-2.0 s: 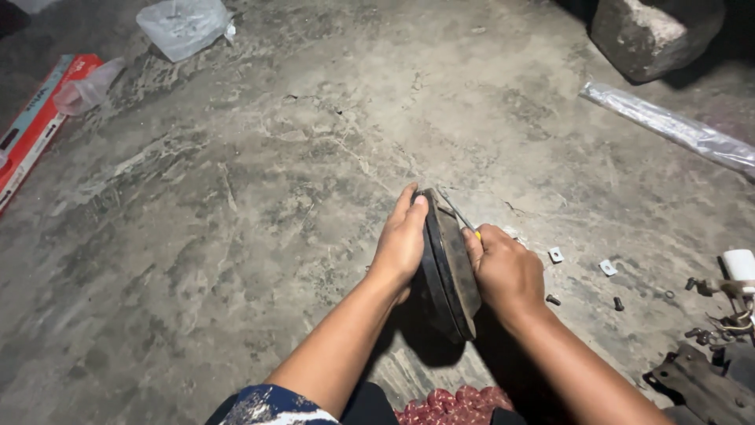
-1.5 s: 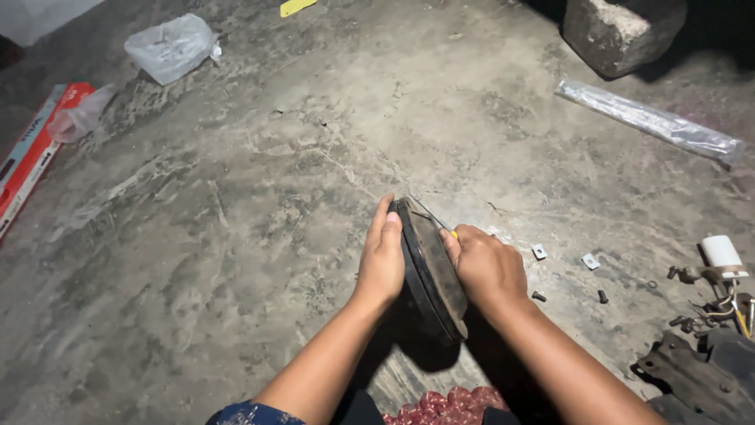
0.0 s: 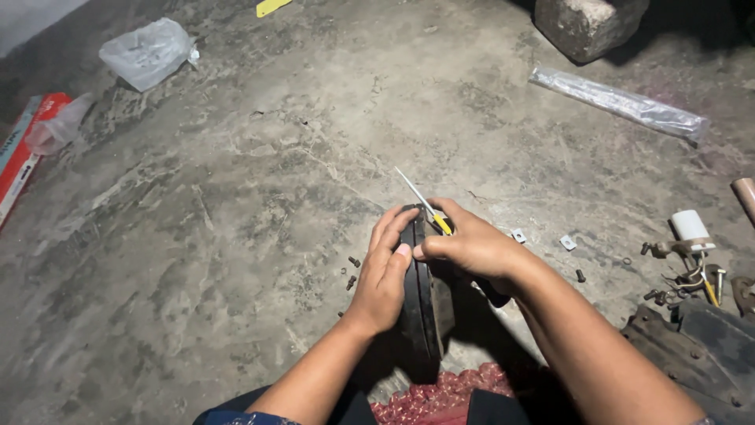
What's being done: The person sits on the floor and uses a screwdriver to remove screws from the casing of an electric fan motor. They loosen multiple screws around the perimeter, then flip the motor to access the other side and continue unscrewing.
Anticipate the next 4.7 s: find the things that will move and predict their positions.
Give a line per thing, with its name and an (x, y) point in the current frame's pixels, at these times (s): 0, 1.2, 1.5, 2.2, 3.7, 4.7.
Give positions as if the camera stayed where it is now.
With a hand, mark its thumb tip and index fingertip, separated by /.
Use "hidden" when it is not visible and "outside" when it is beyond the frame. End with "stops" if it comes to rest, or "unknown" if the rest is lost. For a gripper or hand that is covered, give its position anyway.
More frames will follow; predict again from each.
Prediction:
round dark fan motor: (425, 295) (428, 292) (427, 295) (396, 299) (435, 288) (445, 290)
black-handled screwdriver with yellow collar: (442, 224) (462, 239) (466, 244) (496, 285) (519, 277) (536, 277)
left hand: (402, 250)/(410, 212) (418, 279)/(396, 226) (436, 291)/(398, 227) (374, 292)/(344, 266) (385, 308)/(382, 307) (383, 301)/(382, 305)
right hand: (424, 251)/(431, 203) (443, 294)/(432, 225) (446, 297)/(436, 230) (466, 299)/(469, 286) (499, 285)/(504, 260) (510, 275)/(518, 284)

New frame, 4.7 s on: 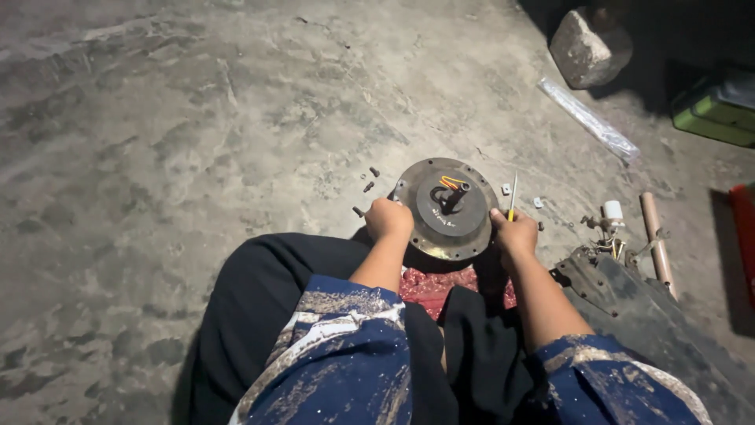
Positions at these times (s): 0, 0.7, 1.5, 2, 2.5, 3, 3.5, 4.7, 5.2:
round dark fan motor: (446, 209) (444, 211) (441, 221) (444, 225) (448, 225) (441, 221) (445, 218) (464, 215) (472, 206)
black-handled screwdriver with yellow collar: (511, 215) (514, 224) (511, 182) (515, 177) (521, 173) (512, 174) (484, 110) (505, 82) (513, 66)
left hand: (399, 203)/(394, 209) (405, 218)/(400, 222) (384, 193)/(389, 196) (389, 194)/(389, 207) (394, 194)/(408, 199) (391, 192)/(408, 193) (393, 190)/(411, 191) (417, 181)/(418, 200) (437, 175)/(437, 177)
right hand: (494, 210)/(495, 219) (493, 218)/(499, 227) (494, 218)/(496, 221) (495, 222)/(497, 222) (498, 218)/(500, 220) (490, 220)/(497, 219) (485, 226)/(464, 200) (507, 209)/(497, 192) (540, 210)/(521, 199)

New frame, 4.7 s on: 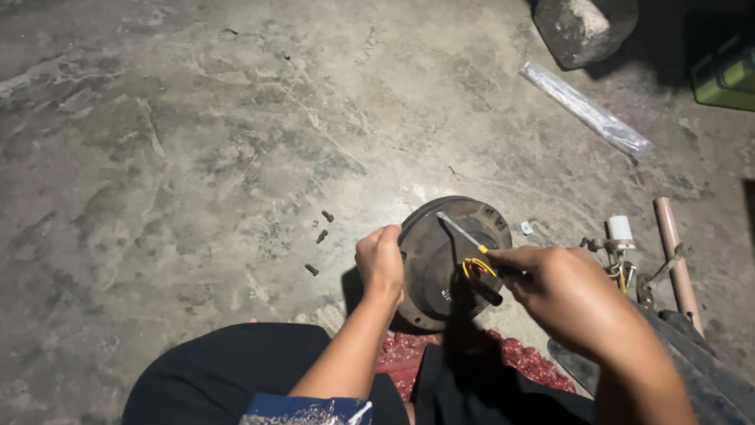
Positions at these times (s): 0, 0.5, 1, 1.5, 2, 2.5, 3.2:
round dark fan motor: (454, 262) (462, 258) (454, 252) (429, 247) (432, 255) (434, 253) (441, 255)
black-handled screwdriver with yellow collar: (484, 250) (494, 243) (508, 218) (561, 198) (536, 199) stops
small yellow screwdriver: (623, 280) (623, 280) (623, 280) (623, 280) (623, 280) (623, 280) (456, 206)
left hand: (395, 225)/(399, 247) (417, 223)/(418, 220) (438, 207)/(414, 218) (396, 205)/(376, 234) (398, 210)/(381, 236) (400, 210)/(382, 235) (422, 206)/(398, 221)
right hand: (504, 280)/(491, 253) (546, 287)/(521, 266) (526, 257)/(503, 236) (540, 215)/(545, 200) (636, 244)/(656, 251) (635, 268)/(657, 266) (476, 215)/(460, 206)

